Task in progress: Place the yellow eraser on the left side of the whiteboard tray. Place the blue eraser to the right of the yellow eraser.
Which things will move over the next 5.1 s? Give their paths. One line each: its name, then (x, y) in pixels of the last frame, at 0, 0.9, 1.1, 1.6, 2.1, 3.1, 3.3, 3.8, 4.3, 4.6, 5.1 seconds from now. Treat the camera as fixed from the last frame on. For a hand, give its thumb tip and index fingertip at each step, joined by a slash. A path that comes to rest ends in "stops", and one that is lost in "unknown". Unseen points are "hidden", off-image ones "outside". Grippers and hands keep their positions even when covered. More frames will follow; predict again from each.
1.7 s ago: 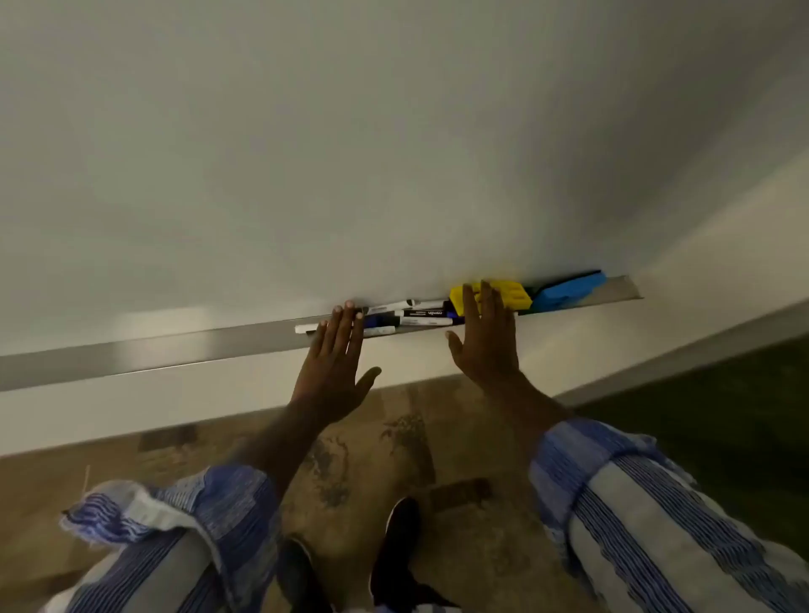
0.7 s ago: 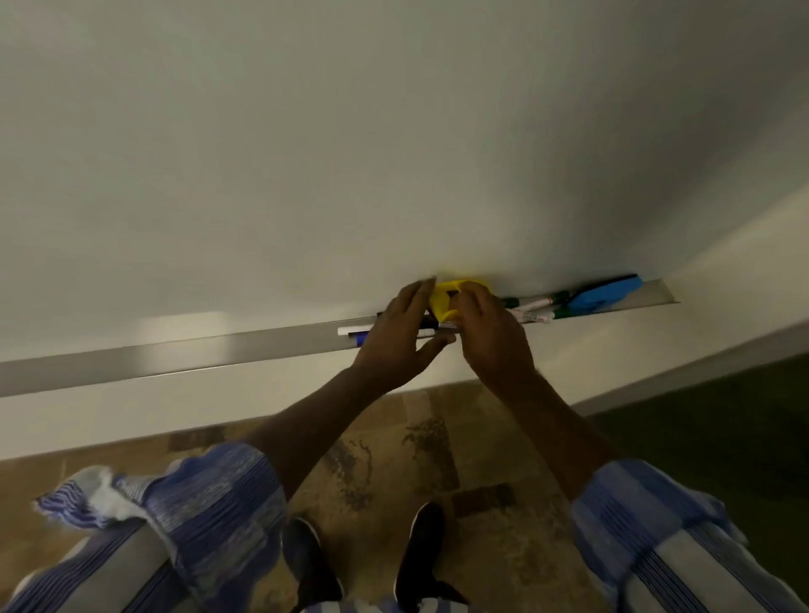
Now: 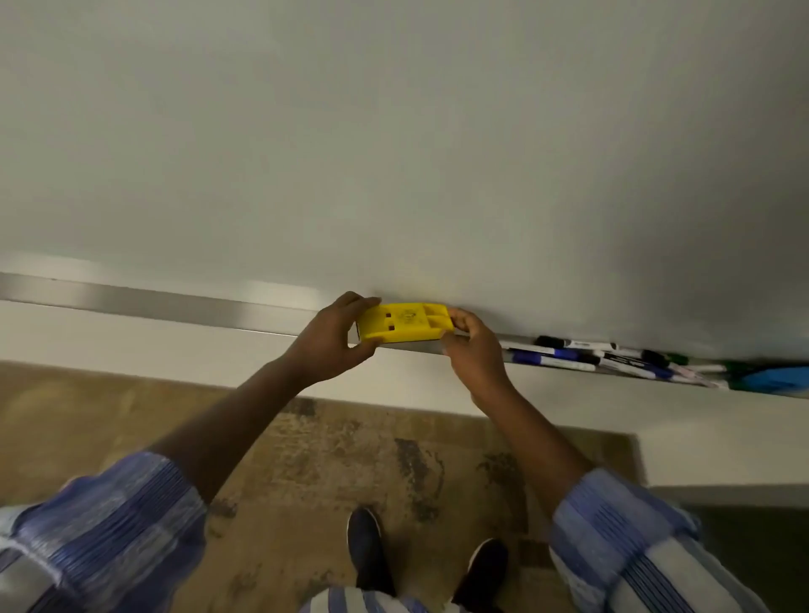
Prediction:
yellow eraser: (404, 322) (291, 315) (279, 313) stops
blue eraser: (776, 379) (776, 379) (776, 379) (776, 379) (776, 379) (776, 379) (780, 373) (789, 368) (727, 364) (624, 341) (431, 327)
left hand: (378, 341)/(375, 302) (256, 334)/(263, 313) (247, 331)/(253, 311) (351, 342)/(338, 306) (551, 390)/(556, 346) (713, 424)/(725, 369) (708, 422)/(724, 368) (708, 417)/(720, 363) (670, 392)/(733, 355) (595, 359)/(612, 324) (415, 352)/(416, 314)
right hand: (445, 332)/(443, 313) (322, 334)/(319, 328) (310, 336)/(314, 326) (383, 337)/(390, 317) (575, 362)/(583, 344) outside (796, 357)/(804, 376) outside/(808, 367) (739, 351)/(728, 364) (659, 321)/(647, 338) (445, 340)/(453, 327)

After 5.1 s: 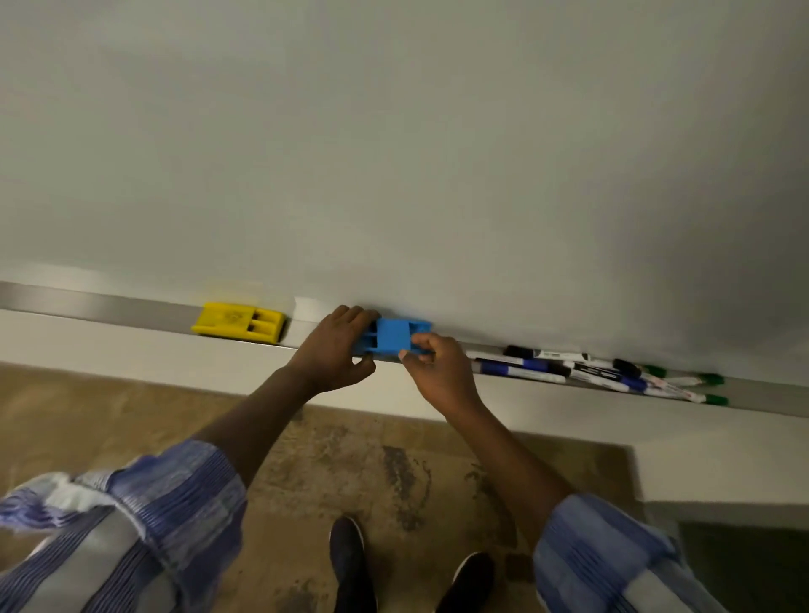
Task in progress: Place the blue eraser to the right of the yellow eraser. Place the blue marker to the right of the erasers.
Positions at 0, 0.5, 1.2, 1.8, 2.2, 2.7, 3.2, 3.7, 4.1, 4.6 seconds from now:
blue eraser: (391, 336) (347, 336) (329, 334) (301, 330) stops
blue-capped marker: (508, 359) (508, 359) (508, 359) (508, 359) (508, 359) (508, 359) (508, 359) (508, 359) (499, 358) (483, 344)
blue-capped marker: (521, 373) (521, 373) (521, 373) (521, 373) (521, 373) (521, 373) (521, 373) (516, 374) (532, 373) (546, 343)
left hand: (371, 362)/(375, 322) (321, 358)/(325, 320) (330, 379)/(328, 333) (314, 376)/(300, 327) (412, 403)/(405, 349) (425, 409)/(416, 353) (426, 408)/(416, 353) (473, 365)/(482, 348) (474, 361)/(478, 356) (458, 371)/(463, 367)
right hand: (401, 350)/(413, 337) (359, 355)/(369, 342) (345, 353)/(364, 332) (338, 360)/(349, 330) (496, 377)/(494, 362) (530, 385)/(524, 370) (521, 380)/(516, 366) (517, 381)/(515, 366) (526, 376)/(523, 363) (546, 340)/(548, 332)

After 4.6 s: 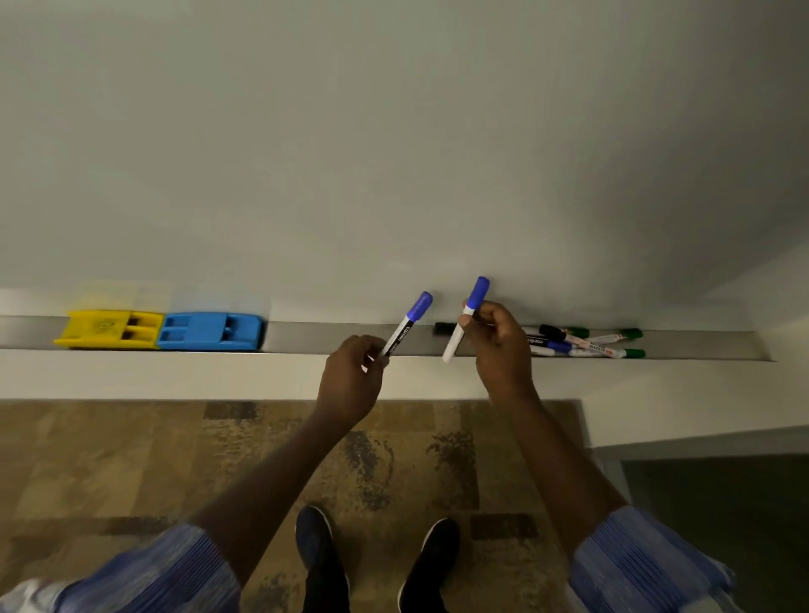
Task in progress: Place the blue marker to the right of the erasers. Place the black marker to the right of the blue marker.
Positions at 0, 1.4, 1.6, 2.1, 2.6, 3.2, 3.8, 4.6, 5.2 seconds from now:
blue-capped marker: (404, 326) (300, 342) (284, 337) (300, 342) (300, 347) (300, 347) (302, 345) (295, 348) (295, 348)
blue-capped marker: (465, 319) (334, 326) (353, 320) (344, 328) (321, 333) (311, 326) (304, 332) stops
left hand: (381, 357)/(385, 352) (272, 326)/(277, 325) (258, 331)/(261, 332) (266, 344)/(271, 339) (296, 344)/(293, 306) (291, 333)/(298, 327) (275, 341)/(289, 327) (380, 392)/(389, 343) (436, 411)/(452, 347)
right hand: (464, 316)/(467, 307) (324, 333)/(318, 323) (351, 326)/(344, 321) (355, 337)/(342, 317) (331, 337)/(320, 324) (329, 337)/(327, 315) (322, 368)/(340, 335) (406, 378)/(421, 343) (586, 371)/(587, 346)

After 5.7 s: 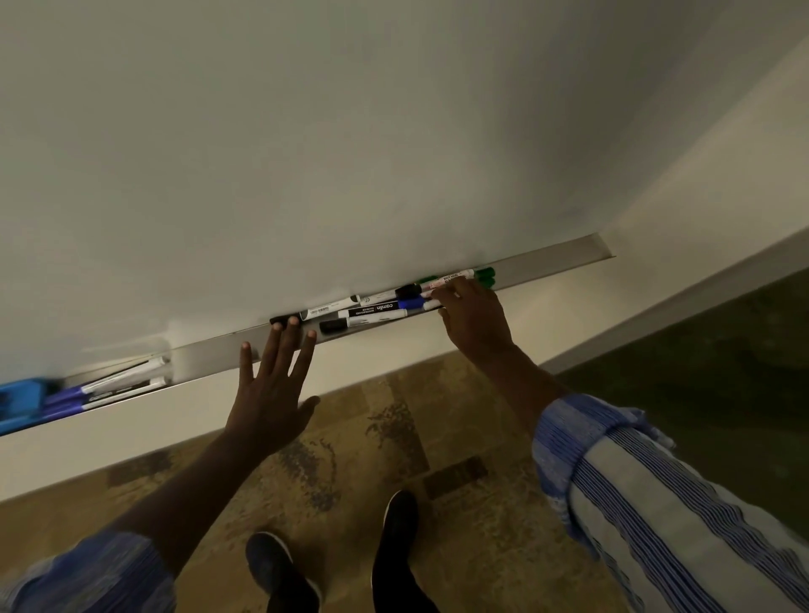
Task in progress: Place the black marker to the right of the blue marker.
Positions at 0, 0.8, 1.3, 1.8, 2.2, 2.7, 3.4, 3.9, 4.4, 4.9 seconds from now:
blue-capped marker: (383, 307) (383, 307) (383, 307) (383, 307) (383, 307) (383, 307) (383, 307) (383, 307) (381, 307) (412, 297)
green-capped marker: (458, 292) (460, 292) (466, 260) (441, 282) (379, 287) (356, 305) (356, 307) (349, 313) (350, 310) (354, 309)
left hand: (318, 402)/(305, 334) (376, 376)/(363, 317) (380, 373)/(368, 315) (420, 331)/(399, 285) (366, 297)/(361, 294) (339, 317)/(334, 314) (342, 318)/(337, 314) (335, 325)/(333, 320) (338, 323)/(337, 320) (339, 319)/(336, 310)
right hand: (446, 311)/(442, 295) (444, 309)/(449, 291) (462, 249)/(466, 241) (461, 263)/(459, 263) (453, 291)/(449, 285) (438, 297)/(425, 285) (444, 295)/(437, 284) (415, 304)/(417, 290) (411, 303)/(416, 292) (450, 284)/(451, 279)

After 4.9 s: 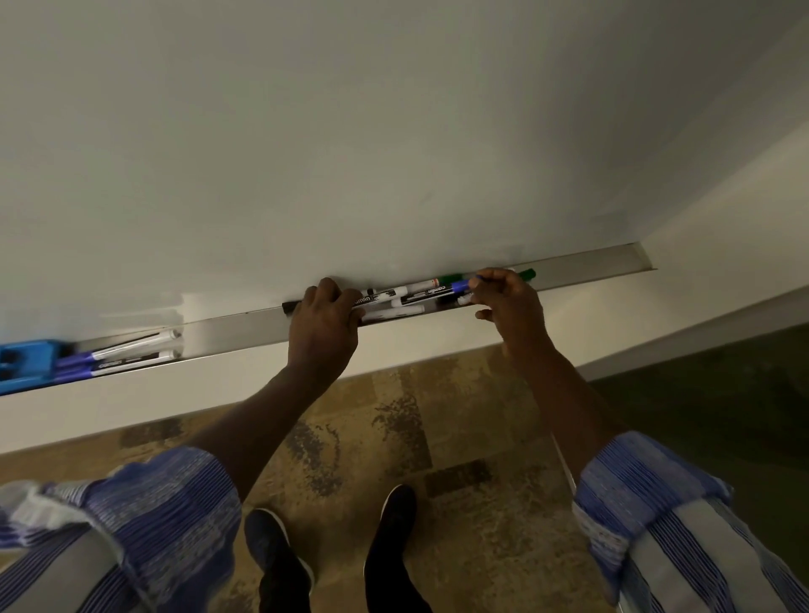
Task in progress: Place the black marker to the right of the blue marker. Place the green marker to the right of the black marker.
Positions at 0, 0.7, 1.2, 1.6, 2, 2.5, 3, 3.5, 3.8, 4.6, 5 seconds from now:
blue-capped marker: (432, 293) (467, 290) (355, 285) (201, 314) (140, 324) (131, 337) (123, 337) stops
green-capped marker: (370, 300) (392, 298) stops
black-capped marker: (383, 313) (383, 313) (383, 313) (383, 313) (383, 313) (383, 313) (383, 313) (383, 313) (383, 313) (365, 319) (317, 329)
left hand: (355, 310)/(352, 300) (382, 317)/(373, 289) (354, 294)/(348, 284) (183, 310)/(171, 307) (78, 336)/(55, 319) (80, 355)/(61, 341) (89, 361)/(65, 343) (210, 344)/(195, 323) (303, 341)/(300, 312) (342, 353)/(337, 321) (302, 370)/(296, 338)
right hand: (474, 283)/(476, 277) (512, 292)/(514, 289) (375, 274)/(378, 251) (245, 334)/(242, 313) (185, 327)/(174, 317) (166, 335)/(184, 319) (159, 340)/(165, 323) (254, 340)/(261, 323) (379, 335)/(379, 314) (375, 330)/(365, 312) (375, 314)/(370, 300)

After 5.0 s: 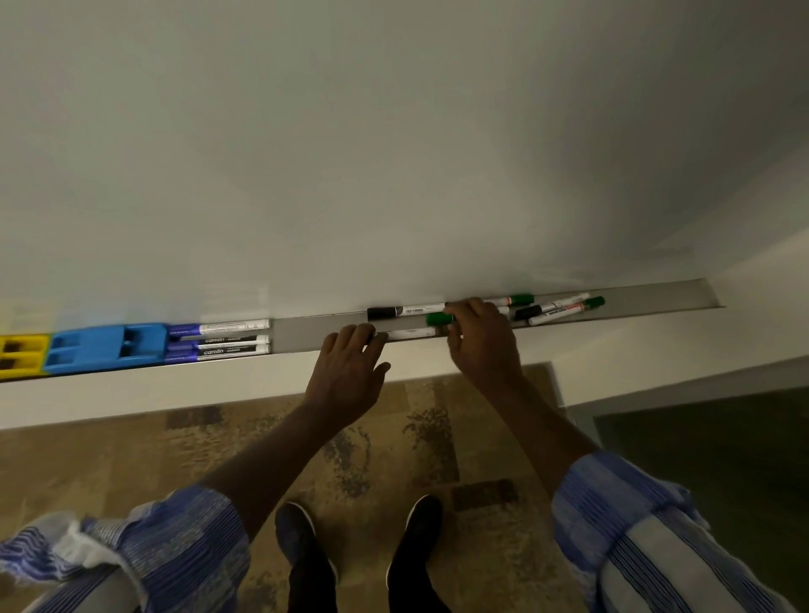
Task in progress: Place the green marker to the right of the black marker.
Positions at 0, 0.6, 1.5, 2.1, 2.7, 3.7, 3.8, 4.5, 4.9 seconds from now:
green-capped marker: (465, 315) (472, 318) (395, 330) (317, 327) stops
black-capped marker: (394, 335) (322, 342) stops
left hand: (382, 373)/(378, 342) (322, 369)/(305, 345) (371, 341)/(371, 314) (292, 328)/(301, 318) (298, 337)/(303, 328) (465, 361)/(455, 329) (478, 363)/(465, 329) (501, 359)/(491, 321) (484, 342)/(496, 317)
right hand: (456, 326)/(451, 313) (473, 328)/(470, 315) (390, 335)/(386, 322) (397, 339)/(400, 314) (403, 348)/(415, 315) (607, 316)/(610, 293) (606, 313)/(605, 294) (629, 306)/(623, 297) (637, 310)/(628, 292)

